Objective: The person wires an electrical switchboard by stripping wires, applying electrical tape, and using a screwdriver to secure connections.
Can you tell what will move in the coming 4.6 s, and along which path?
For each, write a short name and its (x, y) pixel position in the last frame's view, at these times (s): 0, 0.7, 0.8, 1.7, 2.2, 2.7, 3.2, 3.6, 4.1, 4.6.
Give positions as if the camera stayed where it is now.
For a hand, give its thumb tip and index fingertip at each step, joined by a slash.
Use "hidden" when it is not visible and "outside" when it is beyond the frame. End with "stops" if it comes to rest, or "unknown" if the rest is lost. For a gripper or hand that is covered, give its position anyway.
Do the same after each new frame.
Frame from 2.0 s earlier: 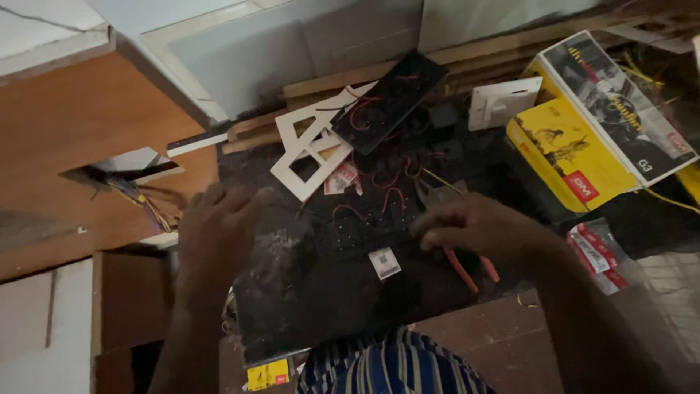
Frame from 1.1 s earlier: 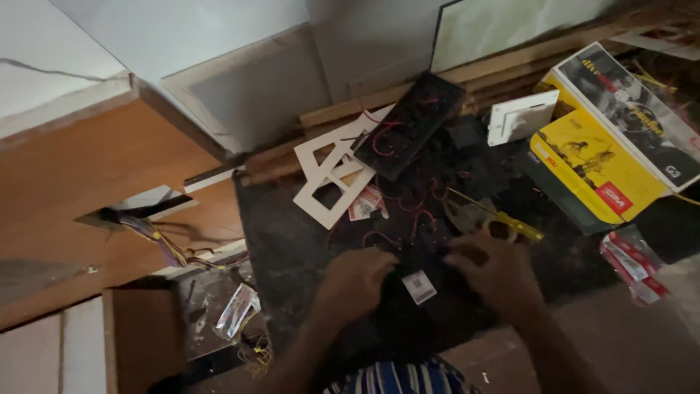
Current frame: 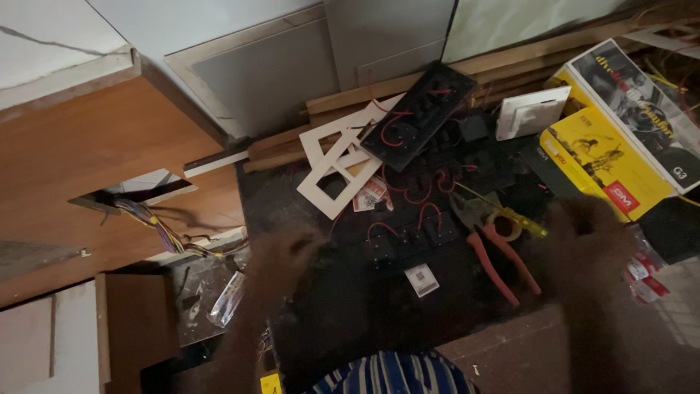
red-handled pliers: (485, 239) (485, 239) (485, 239) (485, 239) (485, 239) (489, 237) (502, 250) (457, 252) (448, 248) (447, 246)
thin black wire: hidden (328, 161) (340, 162) (324, 157) (320, 161) (318, 149) (323, 145) (338, 153) stops
left hand: (320, 241)/(322, 241) (333, 202)/(353, 206) (341, 202)/(362, 206) (359, 221)/(375, 236) (347, 217)/(355, 230) (361, 210)/(347, 197) (378, 195)/(371, 192) (401, 203)/(402, 197) (417, 216)/(412, 216) (416, 214)/(411, 212)
right hand: (553, 208)/(561, 204) (394, 231)/(380, 241) (388, 231)/(380, 239) (469, 209)/(455, 203) (478, 270)/(506, 233) (481, 258)/(507, 230) (483, 269)/(477, 255) (447, 276)/(441, 259) (442, 265)/(440, 253) (446, 266)/(442, 239)

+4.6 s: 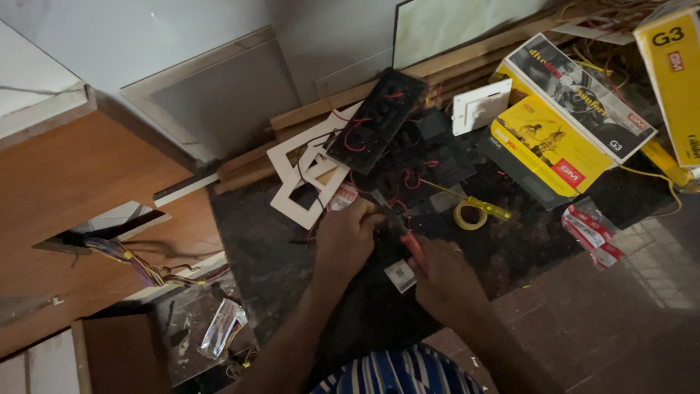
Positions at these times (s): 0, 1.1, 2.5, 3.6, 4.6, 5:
red-handled pliers: (409, 240) (420, 238) (430, 271) stops
yellow screwdriver: (468, 200) (468, 200) (468, 200) (407, 230) (394, 234) (389, 236)
left hand: (379, 214)/(375, 213) (408, 233)/(376, 232) (372, 206)/(377, 205) (381, 227)/(383, 221) (381, 234)/(379, 232) (378, 233)/(375, 231)
right hand: (412, 260)/(407, 235) (423, 258)/(428, 265) (440, 285)/(440, 252) (409, 239)/(408, 215) (402, 239)/(397, 246) (398, 243)/(398, 222)

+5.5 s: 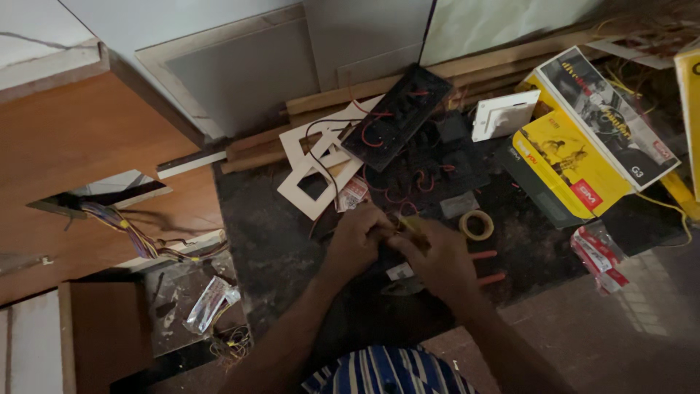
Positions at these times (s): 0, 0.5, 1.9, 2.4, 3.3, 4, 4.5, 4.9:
yellow screwdriver: (407, 227) (418, 212) (410, 201) (401, 187) (413, 213) (395, 215) (397, 219) (390, 221)
thin black wire: (308, 151) (310, 149) (314, 154) (326, 163) (310, 173) (304, 173) stops
left hand: (389, 228)/(384, 227) (388, 230)/(386, 228) (384, 223)/(380, 221) (360, 227)/(369, 230) (360, 232)/(352, 225) (358, 234)/(349, 231) stops
right hand: (400, 244)/(407, 230) (401, 231)/(408, 245) (395, 219)/(395, 212) (386, 215)/(384, 212) (428, 222)/(401, 196) (395, 221)/(398, 205) (390, 228)/(400, 211) (391, 225)/(398, 210)

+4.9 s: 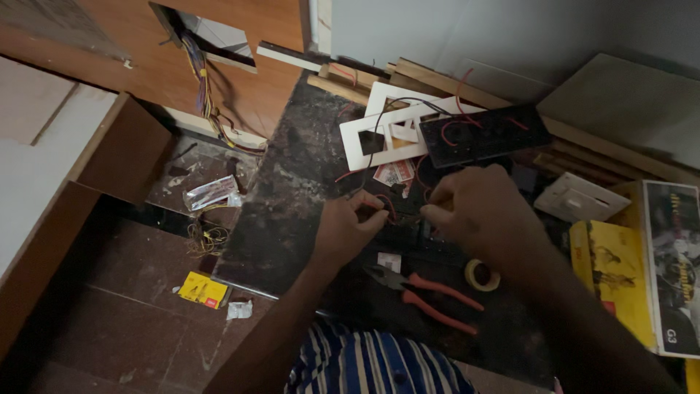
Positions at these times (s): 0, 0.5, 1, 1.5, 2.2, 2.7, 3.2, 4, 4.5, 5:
left hand: (385, 213)/(380, 207) (385, 212)/(378, 207) (385, 214)/(377, 206) (389, 217)/(381, 210) (389, 219)/(382, 212) (390, 217)/(382, 211) (391, 217)/(383, 212) (392, 219)/(384, 213) (401, 229)/(397, 210) (403, 233)/(400, 211)
right hand: (423, 215)/(436, 209) (411, 216)/(425, 209) (414, 224)/(425, 211) (416, 226)/(424, 207) (422, 215)/(429, 208) (411, 216)/(410, 216) (412, 218)/(402, 218) (414, 220)/(417, 211) (431, 220)/(427, 217) (413, 227)/(424, 214)

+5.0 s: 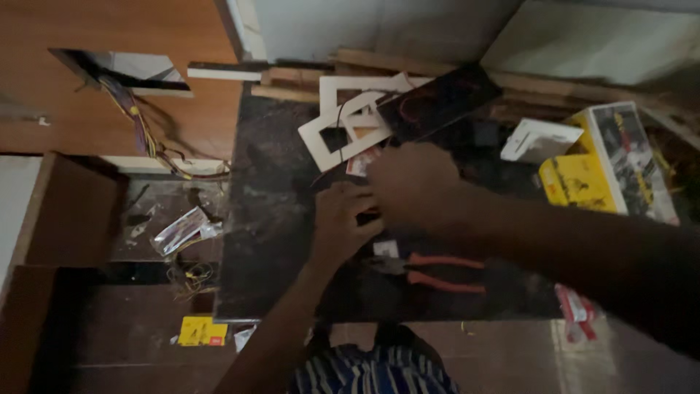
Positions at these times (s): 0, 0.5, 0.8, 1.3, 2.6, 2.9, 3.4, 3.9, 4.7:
red-handled pliers: (419, 269) (419, 269) (419, 269) (419, 269) (419, 269) (422, 272) (445, 284) (443, 273) (448, 249)
yellow screwdriver: hidden hidden hidden hidden (422, 229) (454, 237) stops
thin black wire: (338, 126) (338, 126) (338, 126) (338, 126) (340, 114) (363, 116) (378, 141) (378, 139) hidden
left hand: (386, 220)/(378, 200) (381, 227)/(371, 209) (380, 227)/(366, 206) (378, 230)/(370, 208) (371, 192)/(371, 186) (405, 191)/(404, 181) (421, 212)/(431, 171) (427, 200)/(419, 167) (434, 210)/(427, 207)
right hand: (396, 212)/(403, 198) (383, 209)/(391, 193) (391, 212)/(399, 208) (393, 214)/(396, 207) (414, 262)/(413, 234) (438, 302)/(429, 255) (454, 300)/(453, 279) (447, 304)/(433, 288) (444, 266)/(434, 275)

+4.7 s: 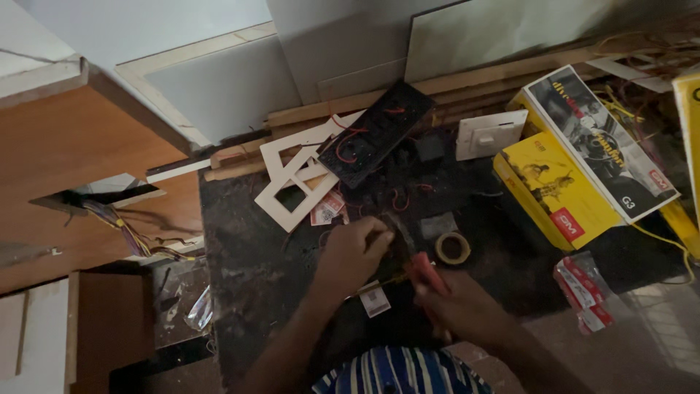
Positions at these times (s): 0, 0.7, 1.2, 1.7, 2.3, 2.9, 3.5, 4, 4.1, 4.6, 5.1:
red-handled pliers: (420, 268) (419, 265) (445, 289) (428, 311) (383, 319) (376, 308) stops
black switchboard with red wires: (367, 246) (367, 246) (367, 246) (367, 246) (361, 245) (364, 248) (358, 248) (352, 248) stops
left hand: (389, 238)/(384, 235) (383, 227)/(384, 229) (352, 196)/(360, 196) (365, 227)/(354, 209) (355, 269)/(341, 236) (350, 268)/(341, 235) (369, 258)/(375, 237) (194, 235)/(197, 230) (190, 234)/(186, 224) (353, 269)/(357, 259) (365, 275)/(369, 271)
right hand: (421, 288)/(418, 296) (415, 283)/(421, 287) (451, 307)/(444, 309) (442, 340)/(432, 289) (390, 349)/(382, 306) (433, 282)/(431, 261) (400, 248)/(394, 237) (456, 244)/(449, 249) (438, 257)/(415, 259) (381, 270)/(365, 254) (383, 276)/(380, 267)

